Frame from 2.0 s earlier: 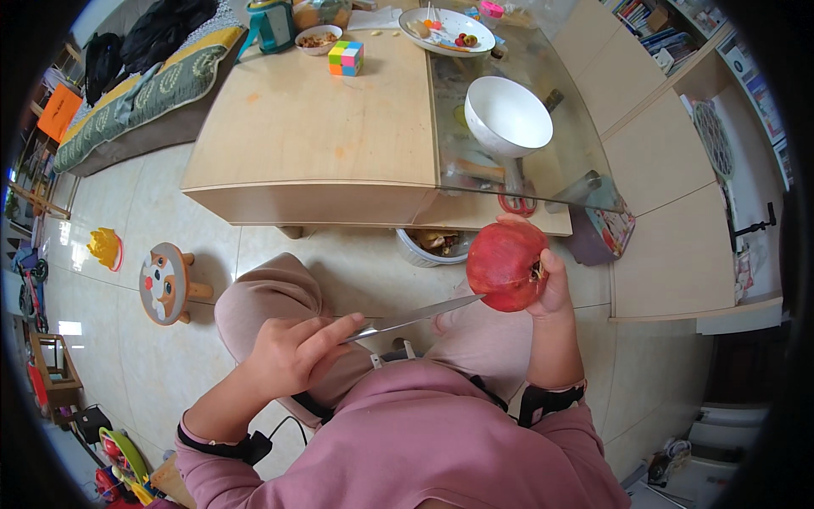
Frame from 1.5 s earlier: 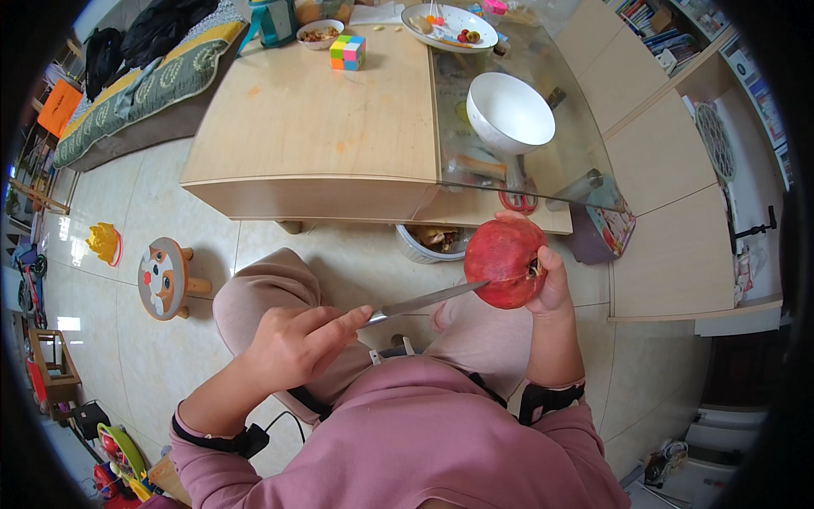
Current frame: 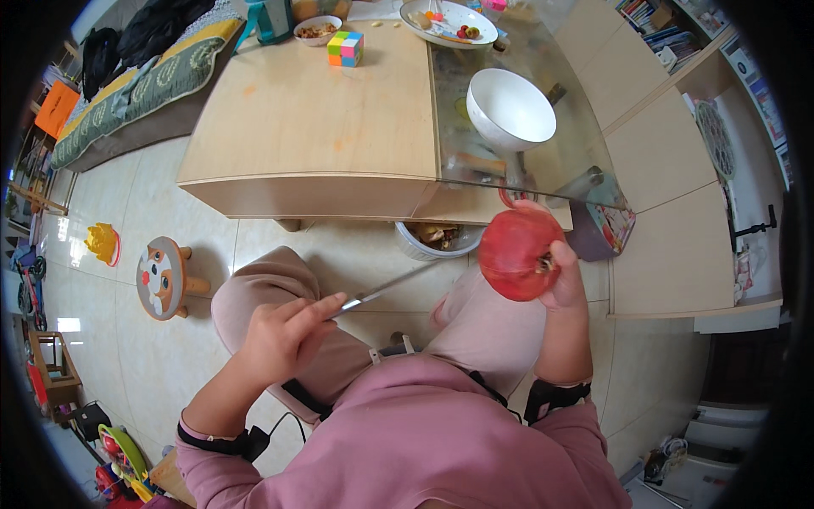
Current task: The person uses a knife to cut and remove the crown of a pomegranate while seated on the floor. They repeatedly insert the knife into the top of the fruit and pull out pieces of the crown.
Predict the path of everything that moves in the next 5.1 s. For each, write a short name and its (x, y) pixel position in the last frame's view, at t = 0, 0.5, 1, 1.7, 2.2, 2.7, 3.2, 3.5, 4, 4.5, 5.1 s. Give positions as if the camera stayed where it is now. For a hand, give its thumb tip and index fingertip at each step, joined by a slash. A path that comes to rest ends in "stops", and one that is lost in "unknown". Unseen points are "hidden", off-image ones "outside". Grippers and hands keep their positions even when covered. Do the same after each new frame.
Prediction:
red pomegranate: (520, 255) (494, 249) (493, 250) (486, 268) (485, 268) (482, 272) (481, 272) (480, 274) (495, 272) (504, 268) (500, 274)
steel knife: (369, 295) (404, 299) (399, 298) (400, 311) (410, 311) (416, 311) (417, 312) (424, 313) (421, 314) (404, 317) (400, 321)
left hand: (326, 324)/(339, 296) (349, 327)/(371, 300) (345, 325)/(369, 299) (343, 332)/(365, 309) (353, 335)/(376, 309) (360, 335)/(382, 310) (368, 336)/(385, 311) (376, 335)/(394, 310) (363, 339)/(384, 312) (345, 343)/(370, 315) (344, 343)/(365, 315)
right hand: (554, 245)/(518, 202) (493, 253)/(501, 203) (494, 256)/(502, 204) (518, 259)/(479, 216) (521, 253)/(473, 218) (520, 249)/(467, 222) (521, 247)/(465, 222) (521, 245)/(454, 231) (537, 249)/(477, 219) (542, 259)/(492, 213) (541, 263)/(486, 219)

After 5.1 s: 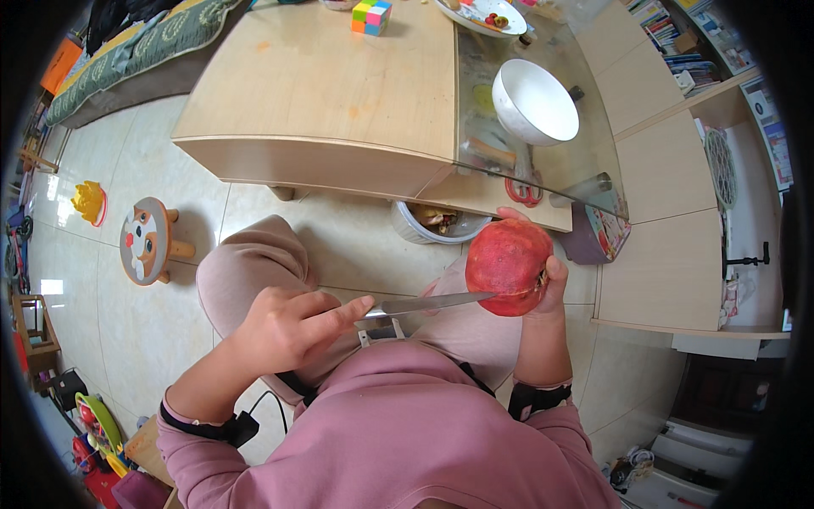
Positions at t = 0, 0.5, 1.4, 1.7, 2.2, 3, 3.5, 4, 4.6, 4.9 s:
red pomegranate: (509, 267) (518, 266) (515, 263) (521, 269) (508, 260) (506, 256) (519, 263) (490, 250) (486, 249) (483, 253)
steel knife: (403, 307) (391, 296) (393, 295) (360, 262) (396, 298) (391, 293) (361, 264) (399, 291) stops
left hand: (341, 325)/(369, 298) (331, 316)/(359, 293) (330, 319)/(356, 291) (319, 294)/(338, 265) (340, 320)/(365, 294) (338, 318)/(361, 290) (323, 294)/(339, 265) (340, 318)/(366, 289) (339, 315)/(362, 288) (345, 311)/(366, 286)
right hand: (554, 261)/(498, 209) (566, 253)/(502, 208) (560, 256)/(509, 204) (573, 262)/(509, 207) (550, 247)/(499, 205) (544, 248)/(503, 204) (569, 255)/(508, 201) (506, 251)/(496, 197) (492, 250)/(495, 197) (495, 247)/(487, 201)

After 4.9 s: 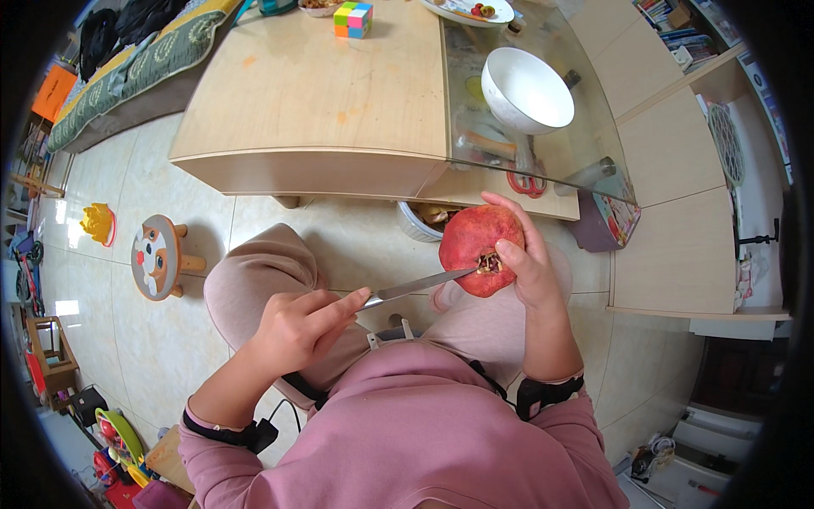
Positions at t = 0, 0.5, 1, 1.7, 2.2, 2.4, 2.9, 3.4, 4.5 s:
red pomegranate: (482, 249) (475, 249) (436, 255) (424, 210) (454, 214) (485, 209) (496, 213) stops
steel knife: (397, 291) (372, 298) (408, 195) (368, 166) (380, 183) (363, 253) (378, 263) (372, 247) (382, 274)
left hand: (348, 316)/(365, 291) (338, 320)/(348, 291) (412, 266)/(402, 221) (394, 217)/(387, 197) (358, 240)/(373, 213) (328, 287)/(341, 249) (329, 300)/(349, 267) (333, 289)/(344, 252) (331, 310)/(354, 273)
right hand: (493, 243)/(484, 195) (494, 233)/(474, 197) (421, 260)/(438, 206) (423, 240)/(449, 167) (448, 238)/(476, 170) (469, 233)/(511, 170) (467, 238)/(525, 178) (486, 230)/(508, 177) (484, 231)/(518, 178)

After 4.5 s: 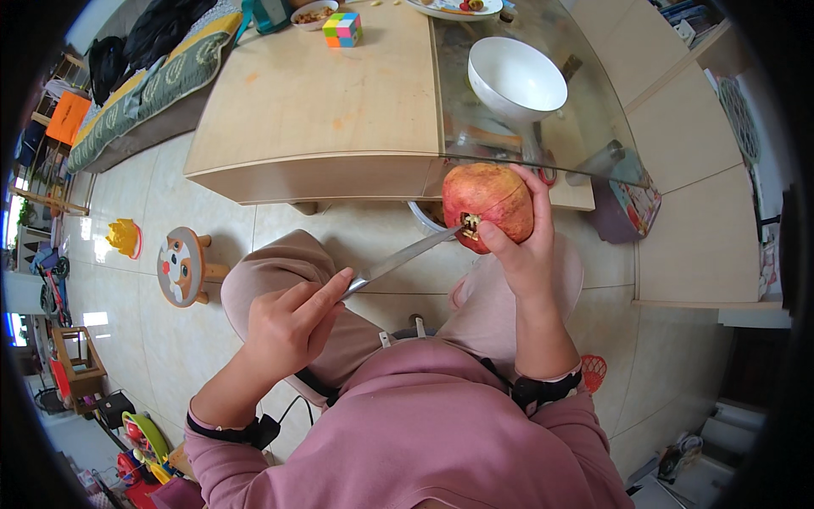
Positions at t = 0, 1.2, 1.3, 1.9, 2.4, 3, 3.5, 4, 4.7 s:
red pomegranate: (487, 207) (515, 198) (516, 198) (515, 194) (524, 190) (533, 194) (537, 190) (530, 185) (516, 192)
steel knife: (379, 270) (418, 253) (421, 252) (433, 245) (419, 254) (437, 243) (454, 246) (456, 240) (419, 227)
left hand: (333, 306)/(349, 270) (364, 310)/(395, 275) (367, 313)/(397, 276) (386, 301)/(411, 272) (391, 303)/(393, 269) (390, 303)/(409, 263) (419, 306)/(427, 270) (438, 298)/(434, 267) (390, 272)/(403, 245)
right hand: (475, 222)/(511, 167) (477, 225)/(555, 181) (478, 225)/(558, 181) (495, 208)/(552, 184) (493, 203)/(566, 185) (488, 207)/(580, 193) (500, 202)/(583, 189) (502, 191)/(572, 182) (564, 199)/(527, 166)

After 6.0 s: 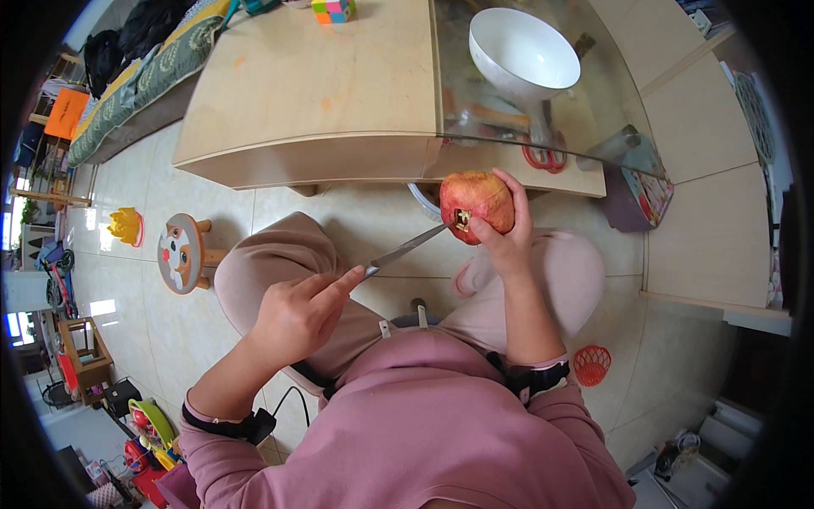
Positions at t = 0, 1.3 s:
left hand: (336, 298)/(359, 267) (340, 319)/(371, 279)
right hand: (466, 219)/(495, 170) (471, 228)/(512, 175)

